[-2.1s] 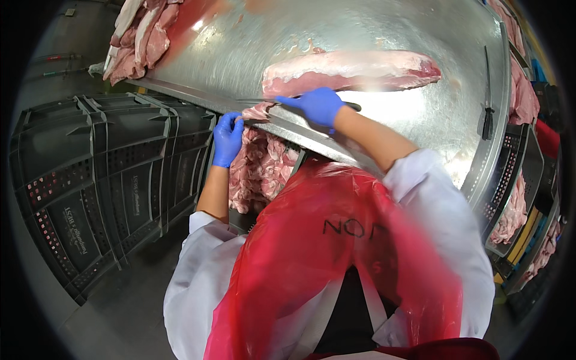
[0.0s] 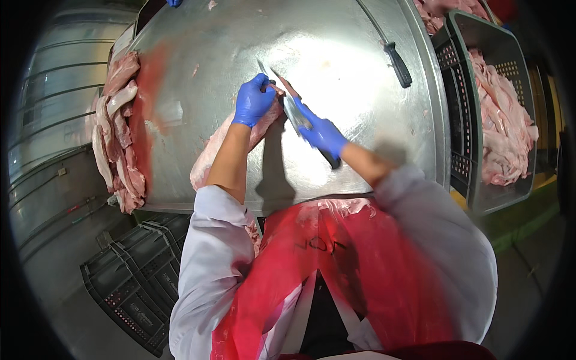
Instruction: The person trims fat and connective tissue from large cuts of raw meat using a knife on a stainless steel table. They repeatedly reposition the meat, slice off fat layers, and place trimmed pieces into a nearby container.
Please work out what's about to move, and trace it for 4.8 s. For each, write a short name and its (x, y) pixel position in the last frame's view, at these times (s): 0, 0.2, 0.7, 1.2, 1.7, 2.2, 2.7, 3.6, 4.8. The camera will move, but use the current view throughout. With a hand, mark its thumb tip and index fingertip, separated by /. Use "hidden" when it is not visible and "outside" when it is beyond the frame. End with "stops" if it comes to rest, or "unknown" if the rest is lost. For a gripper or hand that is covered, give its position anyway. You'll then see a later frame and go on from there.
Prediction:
black-handled knife: (295, 115) (297, 119) (272, 96) (276, 141) (254, 126) (254, 151) (238, 141) (234, 181) (215, 208)
large pork loin: (232, 137) (234, 138) (253, 118) (243, 123) (236, 127) (233, 131) (226, 134) (215, 140) (215, 140)
long strip of fat and meat: hidden hidden hidden (235, 79) (230, 83) (212, 103) (201, 117) (159, 178) (119, 231)
left hand: (270, 89)/(268, 87) (272, 89)/(269, 85) (260, 76)/(258, 79) (230, 67)/(229, 69) (223, 67)/(222, 67) (202, 69)/(203, 74) (183, 81)/(183, 86) (117, 130)/(117, 137) (64, 217)/(71, 216)
right hand: (299, 127)/(296, 97) (300, 130)/(295, 100) (278, 112)/(274, 88) (276, 143)/(269, 117) (257, 134)/(251, 108) (253, 153)/(248, 126) (239, 148)/(233, 121) (237, 184)/(228, 159) (215, 205)/(207, 183)

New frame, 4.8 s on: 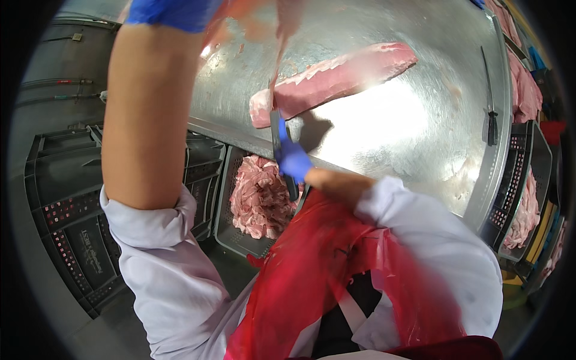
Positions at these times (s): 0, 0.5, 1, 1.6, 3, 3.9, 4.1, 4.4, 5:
black-handled knife: (278, 142) (265, 103) (269, 139) (456, 212) (460, 181) (456, 154) (455, 142) (454, 161) (460, 126)
long strip of fat and meat: (284, 31) (308, 12) outside (422, 124) (410, 142) (405, 156) (401, 154) (397, 143) (403, 172)
small oval piece of meat: hidden hidden hidden hidden (510, 171) (510, 171) (510, 171) (492, 158) (483, 126)
right hand: (282, 138)/(289, 110) (267, 122)/(267, 101) (269, 141)/(267, 111) (457, 236)/(457, 213) (457, 205)/(465, 189) (456, 174)/(461, 159) (456, 163)/(459, 146) (458, 177)/(461, 160) (461, 142)/(465, 126)

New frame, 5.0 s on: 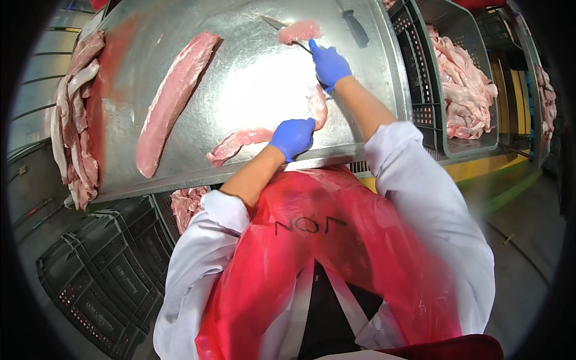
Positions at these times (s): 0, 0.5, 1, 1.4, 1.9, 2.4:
black-handled knife: (306, 49) (325, 63) (361, 98) (361, 87) (293, 105) (292, 98)
long strip of fat and meat: (268, 136) (278, 115) (247, 103) (213, 29) (275, 72) (285, 70)
small oval piece of meat: (300, 32) (314, 45) (354, 96) (357, 97) (363, 92) (363, 92)
left hand: (306, 131)/(305, 126) (300, 97)/(302, 89) (252, 43)/(250, 49) (108, 40)/(119, 32) (246, 124)/(236, 117) (275, 134)/(274, 130)
right hand: (318, 61)/(312, 44) (336, 65)/(329, 59) (378, 107)/(363, 110) (378, 87)/(360, 96) (316, 118)/(306, 103) (313, 114)/(306, 96)

